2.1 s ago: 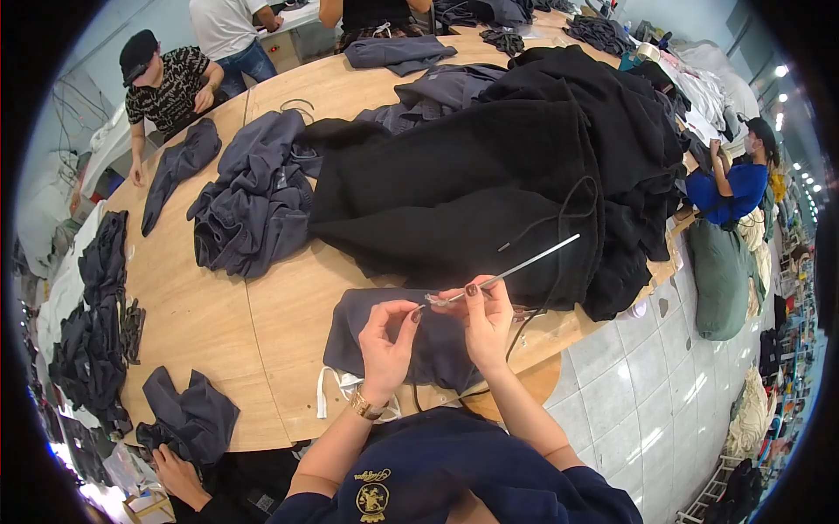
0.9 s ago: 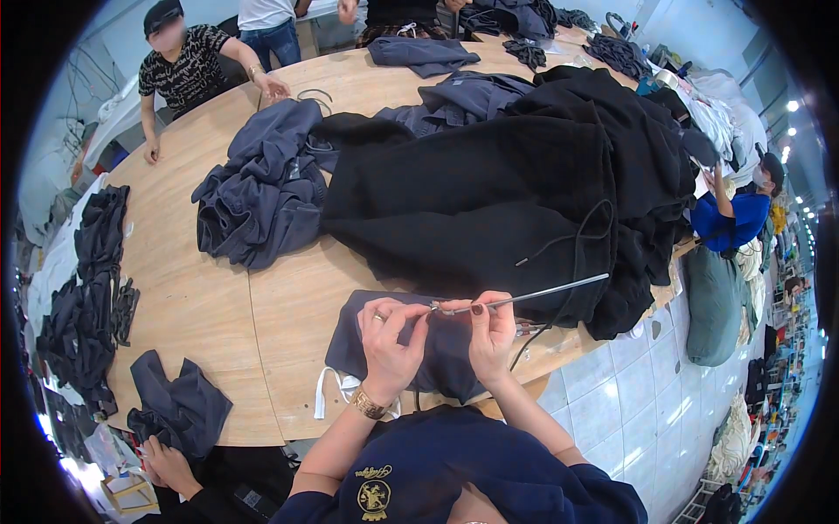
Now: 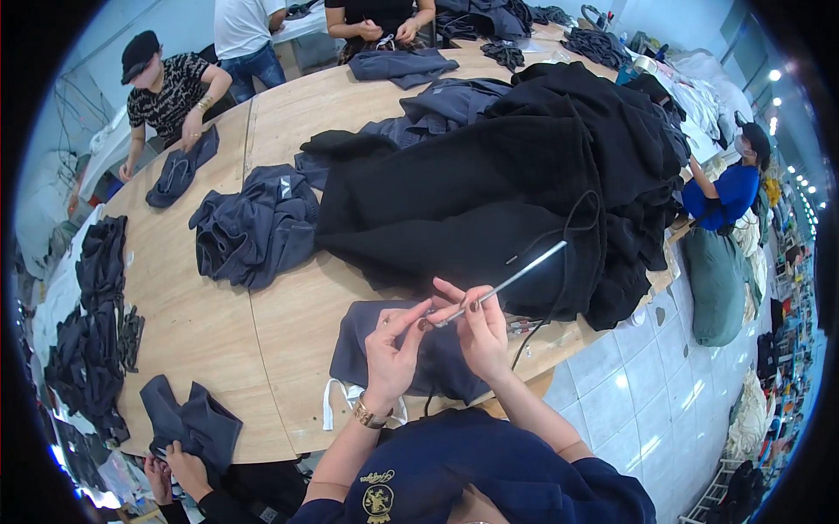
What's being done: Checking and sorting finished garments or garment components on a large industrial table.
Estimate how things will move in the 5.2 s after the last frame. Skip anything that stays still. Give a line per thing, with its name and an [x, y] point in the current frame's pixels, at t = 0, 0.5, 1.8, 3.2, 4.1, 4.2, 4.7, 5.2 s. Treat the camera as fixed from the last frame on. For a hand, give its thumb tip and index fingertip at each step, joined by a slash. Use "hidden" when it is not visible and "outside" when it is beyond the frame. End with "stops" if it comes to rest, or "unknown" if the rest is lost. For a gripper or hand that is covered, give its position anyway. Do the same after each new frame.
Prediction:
black sweatpants: [461, 212] [461, 212] [477, 205] [370, 300] [387, 294] [388, 289] [394, 286] [386, 291]
thin metal threading rod: [505, 283] [496, 279] [630, 295] [439, 395] [501, 206] [476, 214] [463, 212] [461, 213]
left hand: [425, 324]/[425, 301] [405, 314]/[412, 310] [568, 137]/[540, 107] [321, 415]/[317, 397] [285, 338]/[283, 342] [291, 329]/[292, 329] [309, 305]/[304, 312] [314, 379]/[338, 404]
right hand: [473, 304]/[464, 302] [445, 310]/[441, 308] [592, 313]/[590, 307] [453, 414]/[483, 397] [457, 273]/[453, 267] [455, 263]/[452, 257] [447, 266]/[444, 268] [442, 266]/[442, 273]

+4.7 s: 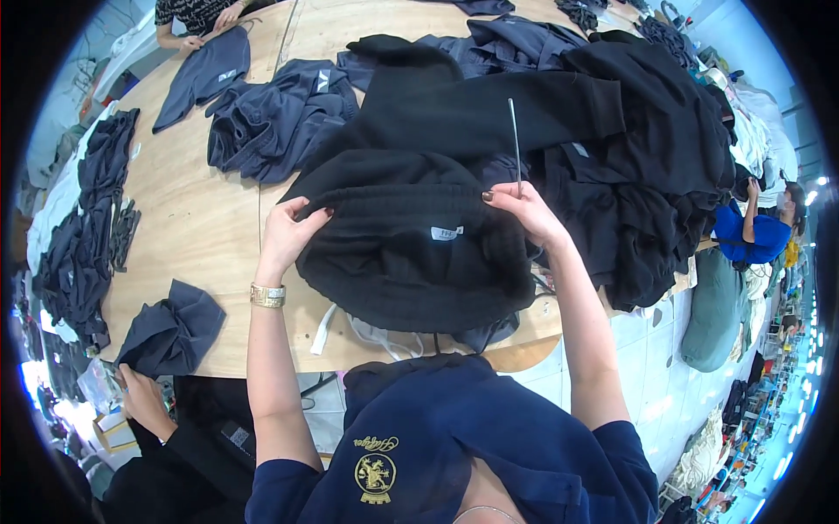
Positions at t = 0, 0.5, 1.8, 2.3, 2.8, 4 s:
black sweatpants: [417, 210] [406, 214] hidden [429, 191] [426, 214] [422, 220]
thin metal threading rod: [516, 148] [514, 148] hidden hidden [419, 143] [395, 163]
left hand: [326, 211]/[319, 218] [316, 294]/[336, 326] unknown

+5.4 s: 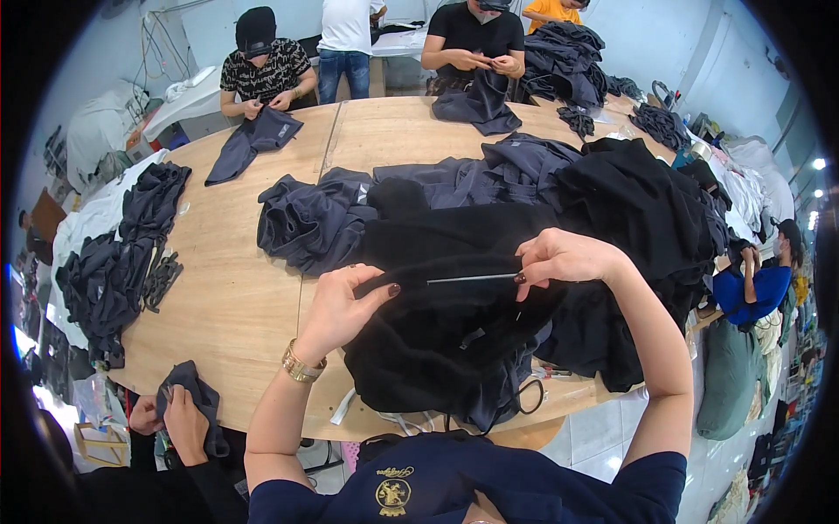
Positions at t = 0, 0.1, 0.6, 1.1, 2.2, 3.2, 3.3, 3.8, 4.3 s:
black sweatpants: [446, 308] [447, 307] [449, 307] [452, 307] [424, 264] [452, 301] [427, 308] [447, 309] [446, 305]
thin metal threading rod: [472, 278] [472, 274] [467, 273] [466, 272] [513, 207] [574, 244] [519, 264] [515, 298] [517, 284]
left hand: [395, 293]/[388, 286] [399, 288]/[393, 280] [406, 280]/[400, 278] [404, 274]/[397, 272] [456, 267]/[401, 252] [350, 252]/[365, 237] [331, 274]/[343, 261] [436, 325]/[432, 313] [431, 317]/[430, 304]
right hand: [525, 281]/[520, 295] [524, 280]/[520, 294] [519, 280]/[522, 297] [514, 281]/[517, 293] [534, 216]/[542, 238] [587, 255]/[596, 260] [543, 273]/[554, 278] [537, 303]/[542, 307] [548, 284]/[543, 280]

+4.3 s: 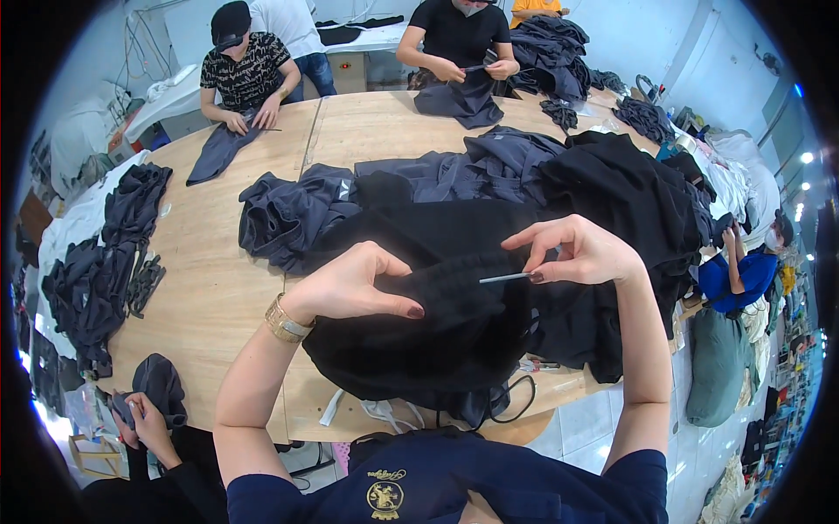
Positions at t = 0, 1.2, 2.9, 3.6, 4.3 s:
black sweatpants: [433, 301] [437, 298] [453, 298] [455, 299] [462, 293]
left hand: [418, 314]/[417, 301] [427, 327]/[420, 305] [410, 288]/[404, 279] [416, 315]/[398, 301] [414, 278]/[406, 263]
right hand: [536, 277]/[531, 273] [523, 292]/[545, 272] [521, 256]/[524, 256] [524, 299]/[524, 280] [473, 196]/[477, 214]

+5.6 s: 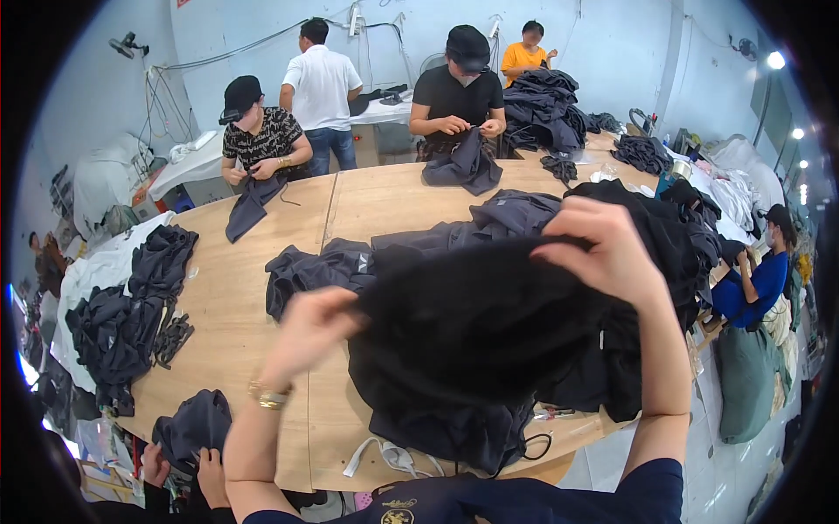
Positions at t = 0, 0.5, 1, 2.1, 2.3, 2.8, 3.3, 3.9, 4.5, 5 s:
black sweatpants: [472, 327] [443, 356] [439, 365] [412, 346] [404, 338] [411, 346] [439, 367] stops
thin metal threading rod: hidden hidden hidden [485, 316] [486, 301] [487, 308] [454, 342] [447, 342] [448, 345] hidden
left hand: [360, 319]/[358, 303] [374, 323]/[381, 291] [411, 367]/[386, 348] [359, 301]/[348, 293] [323, 287]/[308, 281] [320, 305]/[314, 289] [447, 345]/[447, 338] [432, 350]/[439, 337] [431, 349]/[437, 338] [436, 358]/[440, 342]
right hand: [545, 256]/[556, 240] [488, 299]/[492, 289] [510, 299]/[508, 291] [479, 293]/[476, 299] [497, 287]/[494, 296] [514, 303]/[511, 310] [476, 337]/[477, 317] [457, 346]/[464, 342] [462, 345]/[462, 341] [455, 342]/[451, 318]

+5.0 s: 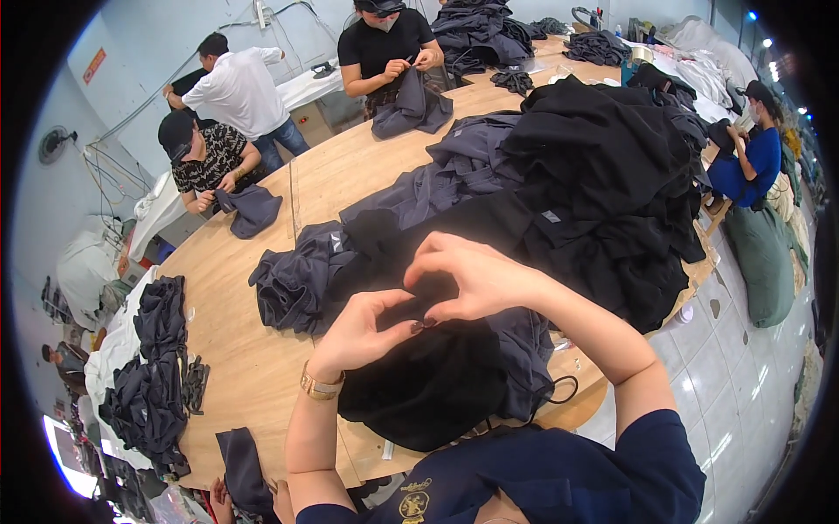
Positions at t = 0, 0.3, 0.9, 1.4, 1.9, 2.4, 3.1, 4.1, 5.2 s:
black sweatpants: [422, 341] [421, 344] [426, 333] [435, 331] [339, 196] [313, 243] [425, 326] [433, 322] [418, 316]
left hand: [417, 327]/[417, 308] [410, 315]/[391, 297] [357, 358]/[352, 352] [348, 330]/[336, 333] [363, 235]/[333, 225] [156, 262]/[149, 248] [405, 336]/[400, 319] [380, 341]/[368, 328] [379, 319]/[366, 314]
right hand: [430, 305]/[418, 280] [434, 303]/[435, 289] [497, 263]/[483, 221] [444, 276]/[437, 260] [396, 56]/[419, 23] [584, 146]/[583, 126] [504, 240]/[501, 224] [501, 240]/[481, 238] [464, 266]/[435, 222]

